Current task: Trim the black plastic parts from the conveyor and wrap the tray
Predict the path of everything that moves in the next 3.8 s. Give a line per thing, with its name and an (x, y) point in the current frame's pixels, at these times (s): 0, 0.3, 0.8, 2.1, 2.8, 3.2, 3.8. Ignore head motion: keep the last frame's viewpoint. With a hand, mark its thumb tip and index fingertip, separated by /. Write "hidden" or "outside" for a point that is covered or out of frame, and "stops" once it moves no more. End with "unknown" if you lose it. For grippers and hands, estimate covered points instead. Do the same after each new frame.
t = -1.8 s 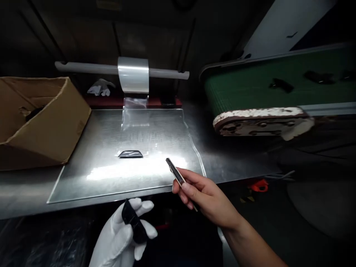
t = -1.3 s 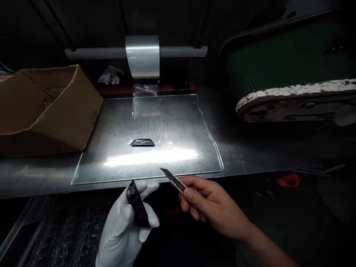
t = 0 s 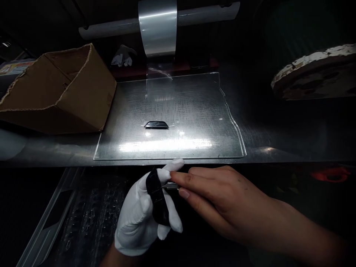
metal utility knife: (174, 187) (175, 189) (176, 205) (205, 166) (213, 168) (211, 166) (207, 164)
black plastic part: (157, 197) (160, 197) (160, 195) (176, 203) (182, 197) (174, 190) (178, 194)
left hand: (148, 191)/(170, 172) (153, 191)/(174, 171) (154, 186)/(174, 177) (186, 206)/(195, 191) (190, 198)/(191, 195) (190, 189)/(189, 173) (185, 189)/(186, 196)
right hand: (182, 196)/(162, 177) (185, 196)/(165, 186) (190, 208)/(166, 195) (194, 176)/(189, 173) (202, 176)/(197, 175) (206, 171)/(195, 172) (188, 175)/(187, 161)

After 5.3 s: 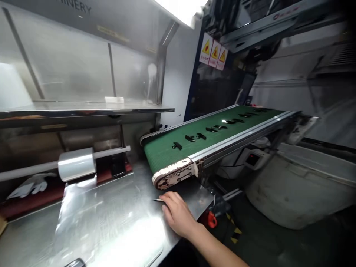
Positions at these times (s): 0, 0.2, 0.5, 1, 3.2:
metal utility knife: (160, 201) (169, 197) stops
black plastic part: (177, 146) (177, 146) (162, 176) outside outside
right hand: (165, 206)/(159, 199) (169, 162)/(166, 160) (167, 147)/(168, 142) outside outside

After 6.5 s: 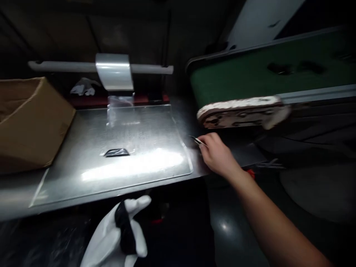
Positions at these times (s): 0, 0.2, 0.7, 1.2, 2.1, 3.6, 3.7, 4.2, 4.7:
metal utility knife: (199, 142) (158, 195) (129, 216) (130, 220) (129, 221) (129, 228) (129, 231) (140, 209) (133, 210)
black plastic part: hidden (124, 223) (115, 229) (115, 233) (112, 235) (109, 236) (109, 237) (107, 233) (118, 237)
right hand: (199, 145)/(193, 141) (170, 194)/(156, 179) (135, 224)/(122, 218) (135, 227)/(129, 231) (136, 228)/(129, 232) (138, 233)/(125, 238) (137, 238)/(122, 240) (147, 216)/(127, 208) (142, 215)/(131, 205)

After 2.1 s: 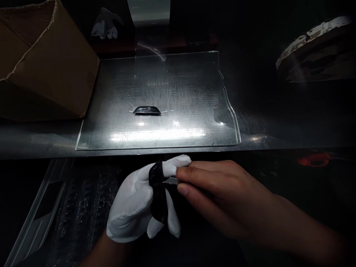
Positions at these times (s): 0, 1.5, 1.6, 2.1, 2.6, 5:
metal utility knife: (172, 182) (172, 189) (173, 192) (189, 173) (183, 176) hidden
black plastic part: (158, 192) (157, 193) (158, 194) (154, 190) (168, 197) (151, 183)
left hand: (154, 180)/(182, 160) (153, 185)/(177, 171) (152, 184)/(177, 172) (148, 180)/(178, 165) (175, 199)/(186, 182) (146, 175)/(163, 158)
right hand: (183, 191)/(174, 193) (187, 197)/(170, 197) (187, 201)/(167, 199) (201, 182)/(177, 169) (196, 180)/(178, 166) unknown

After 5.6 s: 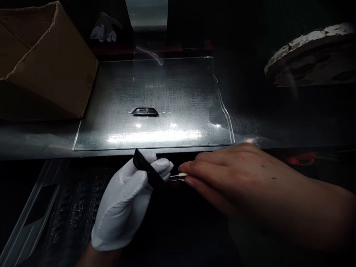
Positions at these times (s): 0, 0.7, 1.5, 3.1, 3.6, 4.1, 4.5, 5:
metal utility knife: (179, 177) (175, 179) (176, 187) (269, 121) stops
black plastic part: (149, 170) (148, 170) (150, 179) (157, 201) (162, 167) (161, 165) (183, 181) (162, 176)
red air blow gun: (301, 159) (301, 159) (301, 159) hidden (207, 192) (265, 189) (323, 185) (305, 158)
left hand: (148, 165)/(152, 155) (148, 168)/(151, 156) (160, 173)/(152, 161) (175, 203)/(173, 184) (161, 165)/(162, 165) (162, 165)/(162, 163) (193, 181)/(191, 173) (158, 178)/(164, 157)
right hand: (190, 182)/(187, 181) (187, 181)/(189, 186) (188, 190)/(192, 200) unknown

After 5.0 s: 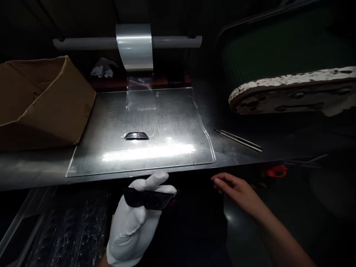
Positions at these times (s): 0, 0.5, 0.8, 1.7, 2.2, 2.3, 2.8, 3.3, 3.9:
metal utility knife: (240, 140) (240, 140) (240, 140) (240, 140) (232, 133) (233, 126) (129, 124) (178, 123) (257, 136)
black plastic part: (148, 199) (134, 206) (146, 166) (140, 127) stops
left hand: (141, 203)/(146, 183) (141, 214)/(136, 194) (135, 190)/(139, 166) unknown
right hand: (214, 179)/(214, 180) (153, 209)/(145, 206) (147, 165)/(148, 168) (156, 121)/(158, 124) (239, 135)/(236, 135) (230, 129)/(227, 129) (139, 125)/(140, 127) (188, 123)/(186, 126) (208, 131)/(200, 126)

